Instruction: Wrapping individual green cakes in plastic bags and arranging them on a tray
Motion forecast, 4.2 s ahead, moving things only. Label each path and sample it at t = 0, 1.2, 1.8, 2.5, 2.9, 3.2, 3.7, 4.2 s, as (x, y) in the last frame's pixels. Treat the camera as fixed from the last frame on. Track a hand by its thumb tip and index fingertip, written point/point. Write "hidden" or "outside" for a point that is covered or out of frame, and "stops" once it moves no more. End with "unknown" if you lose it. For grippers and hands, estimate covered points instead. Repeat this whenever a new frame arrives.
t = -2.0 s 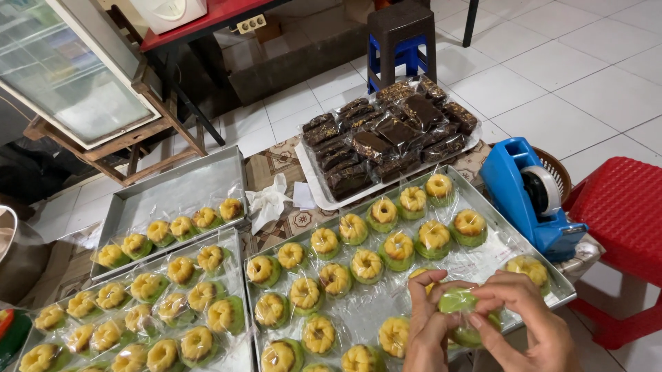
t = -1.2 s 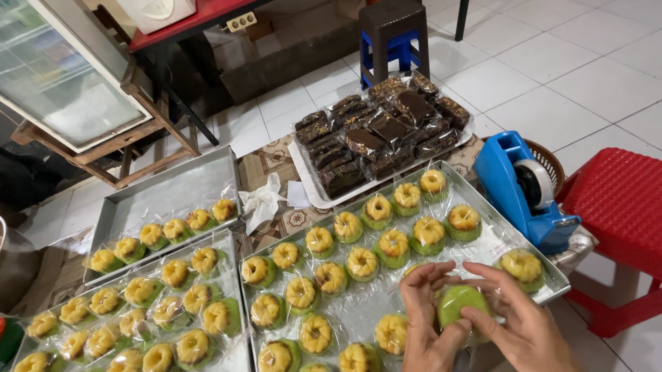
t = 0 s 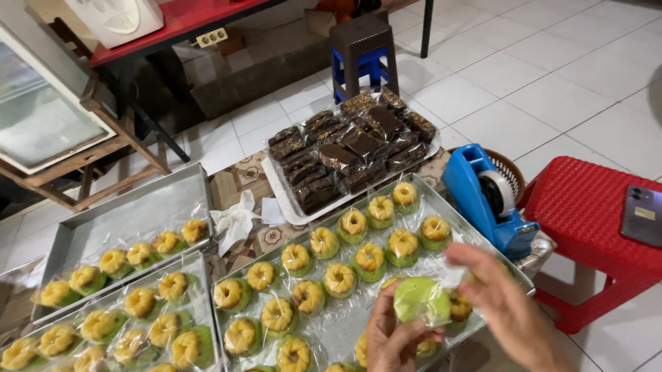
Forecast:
green and yellow cake in plastic bag: (422, 302) (438, 297) (442, 293) (430, 286) (429, 289) (409, 287) (379, 289) (454, 247)
left hand: (426, 322)/(411, 283) (443, 317)/(425, 279) (451, 309)/(428, 275) (450, 310)/(423, 271) (438, 306)/(417, 273) (415, 308)/(400, 270) (411, 352)/(400, 301) (401, 349)/(404, 324)
right hand: (466, 279)/(452, 246) (535, 248)/(536, 249) (475, 315)/(490, 324) (437, 299)/(455, 296) (438, 303)/(431, 229) (437, 287)/(404, 243) (406, 300)/(369, 262) (461, 263)/(446, 232)

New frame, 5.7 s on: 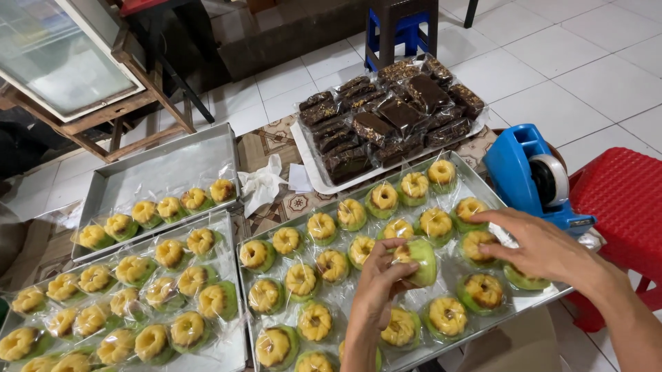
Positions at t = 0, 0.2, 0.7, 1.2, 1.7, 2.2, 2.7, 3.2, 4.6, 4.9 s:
green and yellow cake in plastic bag: (415, 261) (418, 262) (436, 266) (428, 264) stops
green and yellow cake in plastic bag: (314, 321) (314, 321) (314, 321) (314, 321) (314, 314) (319, 312) (314, 303) (405, 293) (436, 311) (437, 312)
left hand: (418, 263)/(407, 245) (425, 271)/(412, 247) (448, 281)/(433, 246) (302, 312)/(294, 296) (299, 319)/(297, 302) (314, 306)/(300, 293) (297, 309)/(300, 282) (386, 317)/(387, 273) (399, 274)/(403, 285) (393, 270)/(405, 282)
right hand: (479, 255)/(467, 220) (473, 271)/(464, 225) (480, 268)/(466, 228) (350, 324)/(341, 290) (318, 338)/(309, 303) (326, 331)/(318, 299) (341, 311)/(314, 282) (432, 270)/(424, 263) (448, 277)/(449, 281) (466, 271)/(457, 258)

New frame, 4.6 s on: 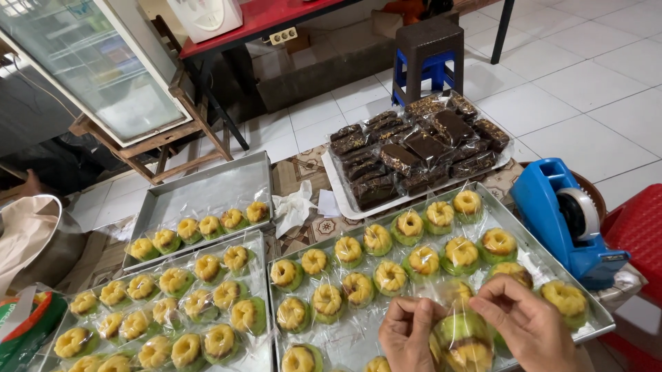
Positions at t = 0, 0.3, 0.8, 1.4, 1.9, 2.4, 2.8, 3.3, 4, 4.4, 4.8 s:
green and yellow cake in plastic bag: (463, 340) (465, 341) (480, 334) (495, 336) (513, 339) (519, 335) (516, 329) (511, 327) (494, 319) (494, 300) (490, 302)
left hand: (426, 300)/(429, 311) (419, 295)/(431, 308) (427, 295)/(437, 300) (449, 287)/(458, 292) (496, 302)/(495, 296) (490, 296)/(507, 305) (521, 324)/(518, 304) (495, 301)/(493, 303) (485, 304)/(471, 319) (494, 311)/(461, 276) (489, 315)/(469, 276)
right hand: (476, 306)/(477, 310) (493, 301)/(484, 288) (491, 300)/(485, 300) (516, 286)/(501, 300) (524, 297)/(508, 307) (529, 289)/(508, 297) (512, 284)/(494, 286) (493, 295)/(493, 276) (490, 297)/(490, 266) (495, 297)/(492, 257) (486, 307)/(510, 259)

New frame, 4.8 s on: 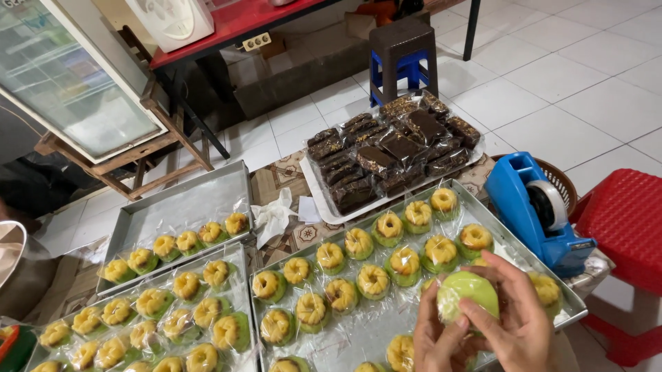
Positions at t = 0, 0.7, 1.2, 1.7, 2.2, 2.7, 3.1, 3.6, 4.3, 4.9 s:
green and yellow cake in plastic bag: (468, 300) (460, 303) (471, 306) (474, 302) (483, 302) (477, 303) (483, 306) (445, 287) (404, 307) (417, 310)
left hand: (467, 314)/(447, 275) (453, 314)/(437, 280) (466, 319)/(446, 281) (470, 313)/(453, 279) (482, 312)/(461, 278) (485, 319)/(469, 282) (497, 329)/(475, 284) (441, 322)/(446, 268) (400, 331)/(398, 286) (400, 325)/(417, 297)
right hand: (464, 306)/(484, 256) (581, 232)/(579, 218) (573, 225)/(567, 235) (587, 265)/(585, 264) (595, 310)/(593, 332) (494, 323)/(504, 327) (496, 324)/(496, 270) (466, 281)/(428, 247) (411, 336)/(397, 282) (453, 306)/(435, 273)

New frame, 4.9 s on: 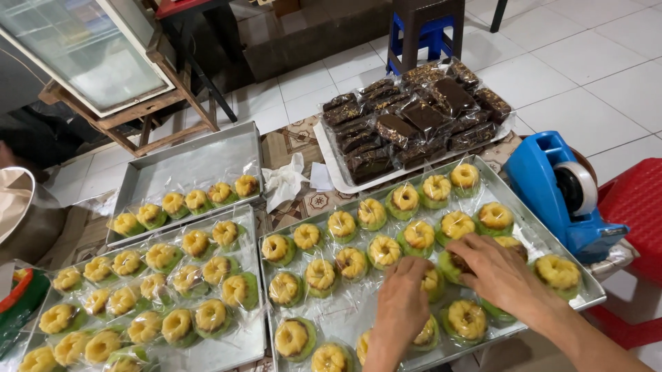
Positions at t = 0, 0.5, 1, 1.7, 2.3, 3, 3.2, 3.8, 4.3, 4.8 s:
green and yellow cake in plastic bag: (294, 338) (294, 338) (292, 334) (272, 314) (441, 283) (447, 288) (452, 291) (457, 296) (462, 303) (458, 302)
left hand: (409, 294)/(429, 268) (317, 320)/(296, 292) (307, 353)/(288, 307) (299, 323)/(263, 296) (417, 301)/(422, 281) (430, 284)/(421, 267) (431, 277)/(430, 266) (440, 283)/(441, 270) (459, 292)/(456, 275) (450, 288)/(447, 275)
right hand: (463, 280)/(447, 247) (469, 277)/(449, 243) (466, 286)/(447, 255) (433, 328)/(413, 295) (464, 283)/(445, 260) (485, 295)/(471, 261) (487, 294)/(481, 270) (508, 275)/(488, 262) (492, 265)/(491, 264) (519, 254)/(500, 257)

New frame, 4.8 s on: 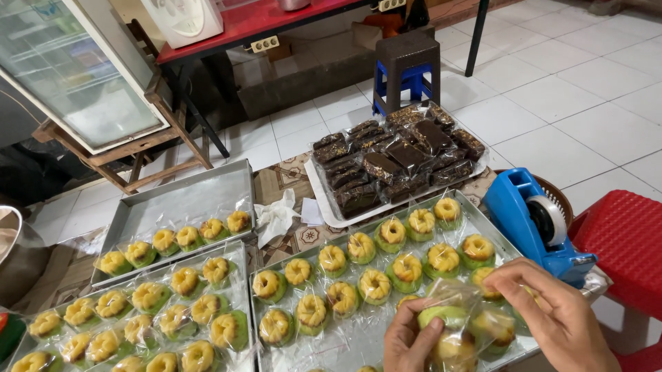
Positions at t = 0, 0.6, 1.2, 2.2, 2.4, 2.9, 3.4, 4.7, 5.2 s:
green and yellow cake in plastic bag: (447, 333) (452, 338) (451, 336) (459, 335) (458, 342) (449, 338) (449, 337) (496, 341) (497, 337)
left hand: (439, 320)/(436, 306) (424, 304)/(428, 312) (415, 300)/(423, 319) (419, 299)/(426, 310) (416, 300)/(425, 315) (403, 298)/(419, 309) (401, 295)/(418, 309) (481, 312)/(476, 314) (483, 314)/(480, 314)
right hand: (500, 284)/(484, 288) (491, 331)/(483, 315) (503, 330)/(476, 306) (496, 317)/(475, 302) (494, 317)/(482, 302) (476, 326)/(469, 310) (489, 317)/(466, 312) (503, 312)/(491, 304) (490, 308)/(487, 293)

